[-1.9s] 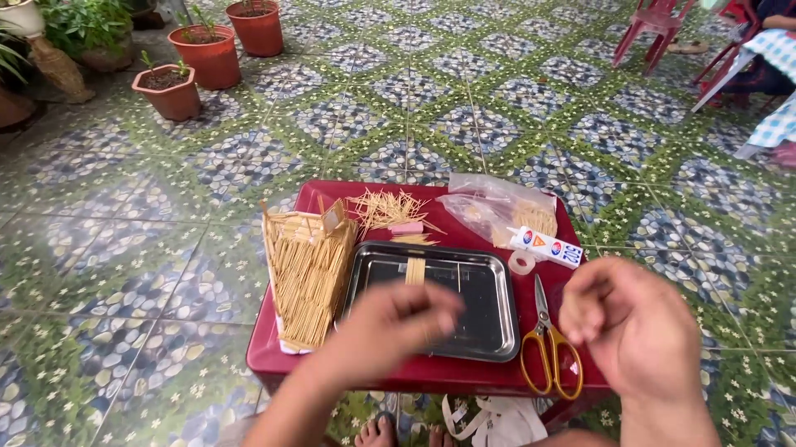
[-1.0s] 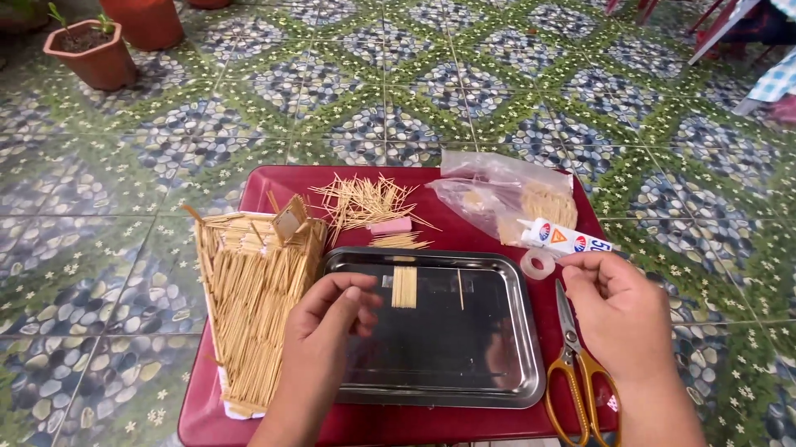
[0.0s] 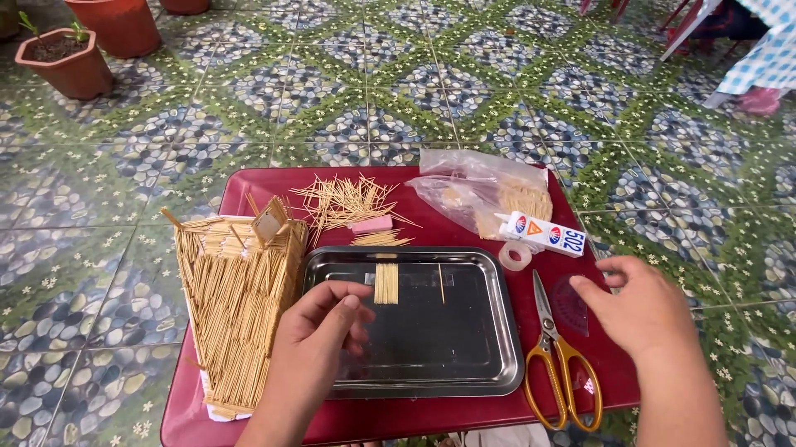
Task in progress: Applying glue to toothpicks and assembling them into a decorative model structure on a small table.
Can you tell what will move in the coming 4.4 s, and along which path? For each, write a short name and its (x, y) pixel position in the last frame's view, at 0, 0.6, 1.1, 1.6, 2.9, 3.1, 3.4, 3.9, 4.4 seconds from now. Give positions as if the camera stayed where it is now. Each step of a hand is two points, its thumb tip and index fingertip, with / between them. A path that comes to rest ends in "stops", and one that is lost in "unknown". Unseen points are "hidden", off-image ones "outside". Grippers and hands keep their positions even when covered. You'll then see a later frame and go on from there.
white 502 glue box: (545, 233) (534, 228) (554, 221) (412, 325) (569, 234) (549, 235) (551, 242) stops
small glue bottle with blue label: hidden hidden hidden (390, 319) (347, 302) (357, 304) (372, 312) (390, 319) (414, 311)
white outer glue cap: hidden hidden hidden (388, 300) (306, 275) (320, 274) (339, 278) (372, 294) (427, 264)
left hand: (353, 302)/(370, 293) (351, 296)/(368, 288) (358, 293)/(375, 287) (393, 327)/(392, 300) (308, 287)/(315, 268) (322, 288)/(328, 268) (338, 288)/(345, 273) (376, 312)/(375, 289) (369, 310)/(375, 286)
right hand: (580, 283)/(603, 272) (561, 247)/(549, 207) (551, 247)/(563, 210) (401, 357)/(409, 307) (567, 258)/(580, 223) (556, 259)/(565, 222) (488, 290)/(491, 257) (384, 350)/(389, 323) (417, 316)/(406, 290)

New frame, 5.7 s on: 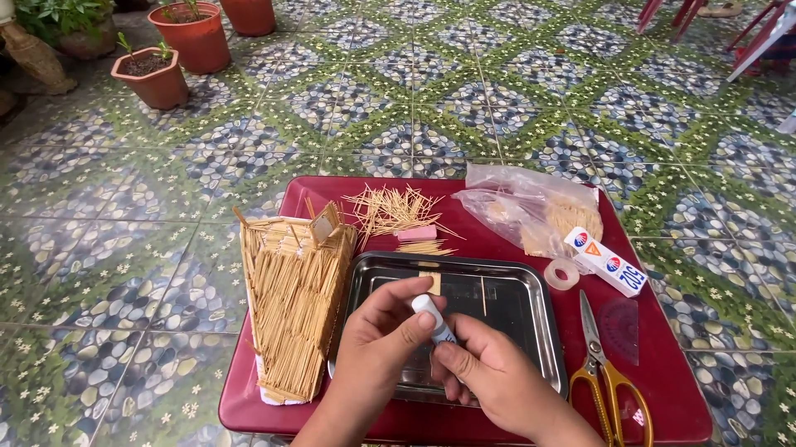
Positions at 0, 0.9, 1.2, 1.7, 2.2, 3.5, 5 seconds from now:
small glue bottle with blue label: (442, 333) (506, 317) (587, 287) (551, 292) (495, 314) (485, 327) (501, 315)
white outer glue cap: (425, 308) (473, 320) (552, 289) (513, 299) (446, 322) hidden hidden
small translucent glue nozzle cap: hidden (491, 301) (573, 266) (541, 271) (489, 294) (475, 310) (492, 297)
left hand: (431, 322)/(429, 283) (462, 362)/(444, 294) (464, 382)/(451, 343) (459, 402)/(463, 381) (454, 339)/(448, 315) (426, 321)/(418, 285) (381, 307)/(379, 284)
right hand: (442, 350)/(427, 346) (478, 330)/(487, 315) (552, 296)/(565, 281) (521, 305)/(525, 295) (473, 321)/(461, 320) (471, 345)/(460, 342) (482, 331)/(476, 332)

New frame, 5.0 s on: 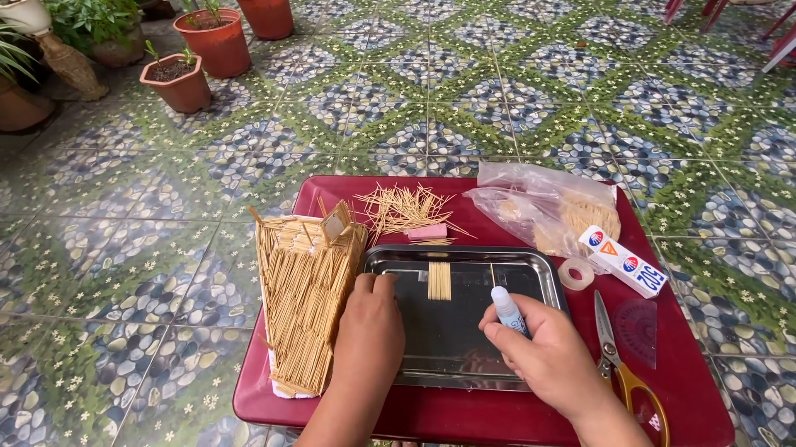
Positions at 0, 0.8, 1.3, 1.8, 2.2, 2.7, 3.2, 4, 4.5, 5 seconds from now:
small glue bottle with blue label: (509, 313) (565, 287) (585, 278) (580, 274) (580, 271) (576, 274) (574, 277) (553, 282) (472, 329) (466, 337)
small translucent glue nozzle cap: (500, 294) (561, 266) (585, 258) (583, 255) (583, 252) (579, 254) (577, 255) (552, 262) (467, 315) (456, 323)
toothpick model structure: (307, 298) (307, 298) (310, 300) (275, 302) (288, 252) (298, 249) (304, 235) stops
left hand: (389, 303)/(388, 281) (267, 288)/(225, 288) (261, 285)/(264, 290) (232, 295)/(245, 295) (244, 248)/(255, 249) (252, 245)/(258, 250) (262, 230)/(266, 237) (278, 289)/(250, 266) (439, 334)/(444, 283) (451, 334)/(458, 290)
right hand: (489, 329)/(483, 330) (546, 297)/(537, 293) (558, 289)/(551, 285) (559, 286)/(550, 282) (558, 285)/(548, 281) (554, 285)/(544, 285) (551, 288)/(542, 286) (532, 294)/(523, 292) (459, 343)/(455, 346) (451, 352)/(430, 329)

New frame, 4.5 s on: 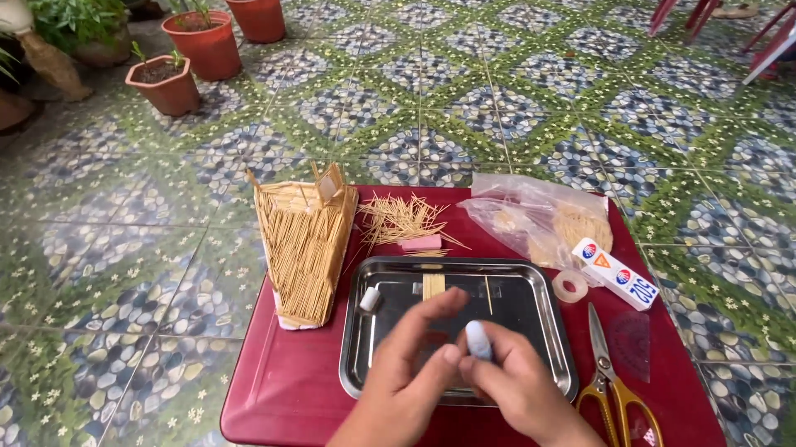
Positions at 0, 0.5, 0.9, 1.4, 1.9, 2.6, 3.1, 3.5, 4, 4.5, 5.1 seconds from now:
small glue bottle with blue label: (478, 343) (472, 352) (468, 353) (469, 352) (470, 352) (479, 345) (478, 343) (478, 344) (477, 350) (474, 359) (465, 369)
small translucent glue nozzle cap: (474, 329) (464, 338) (459, 339) (458, 337) (417, 313) hidden hidden (370, 323) stops
left hand: (448, 351)/(451, 296) (460, 350)/(465, 304) (468, 357)/(474, 330) (465, 362)/(465, 308) (419, 321)/(424, 301) (371, 333)/(380, 315) (367, 335)/(374, 317) (370, 336)/(374, 317) (457, 357)/(457, 326) (450, 367)/(443, 356) (449, 367)/(448, 351)
right hand: (465, 357)/(460, 360) (458, 367)/(435, 343) (457, 370)/(438, 362) (449, 362)/(442, 365) (454, 369)/(450, 374) (461, 360)/(457, 365) (460, 358)/(456, 364) (460, 357)/(456, 364) (459, 366)/(452, 367) (466, 379)/(459, 373) (460, 387)/(451, 385)

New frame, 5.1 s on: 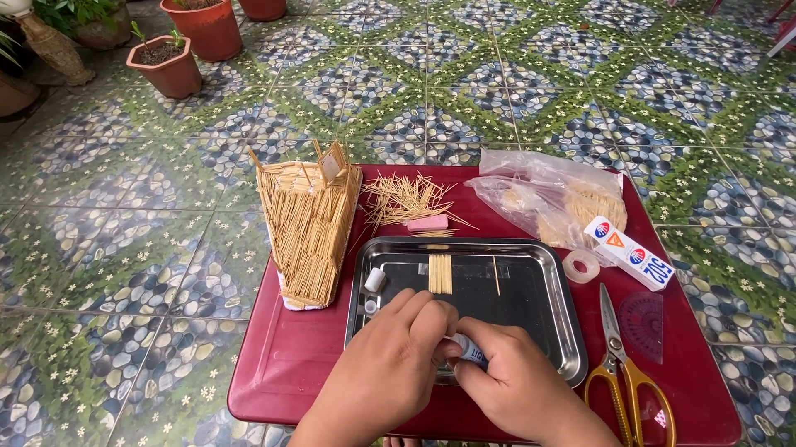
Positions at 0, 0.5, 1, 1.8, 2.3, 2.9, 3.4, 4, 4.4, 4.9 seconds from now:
small glue bottle with blue label: (468, 350) (459, 364) (445, 372) (445, 364) (460, 340) (466, 332) stops
left hand: (451, 348)/(450, 332) (453, 340)/(437, 339) (439, 331)/(425, 353) (449, 336)/(426, 345) (433, 329)/(433, 315) (368, 341)/(377, 329) (371, 341)/(371, 332) (366, 344)/(372, 343) (361, 344)/(367, 339) (353, 334)/(359, 330)
right hand: (463, 369)/(454, 366) (452, 383)/(437, 372) (437, 388)/(427, 384) (439, 379)/(424, 371) (451, 357)/(446, 356) (453, 346)/(450, 354) stops

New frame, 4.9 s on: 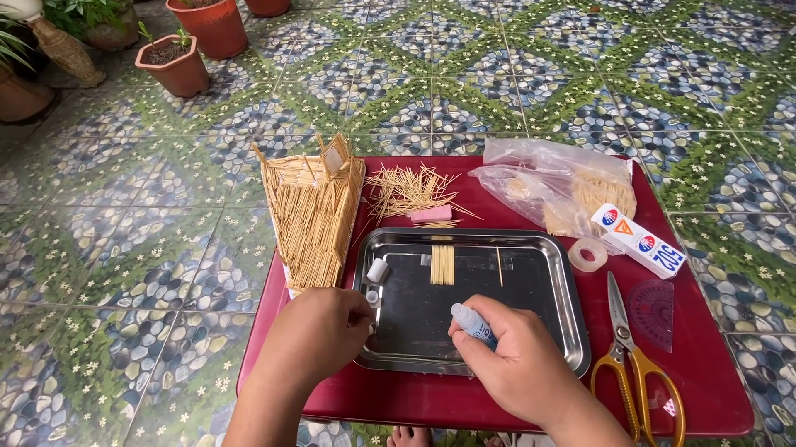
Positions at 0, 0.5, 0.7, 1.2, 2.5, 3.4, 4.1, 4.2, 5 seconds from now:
small glue bottle with blue label: (473, 323) (480, 322) (493, 306) (498, 297) stops
left hand: (357, 326)/(363, 322) (396, 287)/(412, 307) (409, 287)/(450, 290) (410, 286)/(467, 294) stops
right hand: (457, 337)/(455, 343) (471, 335)/(459, 329) (486, 322)/(477, 306) (498, 313)/(488, 283) stops

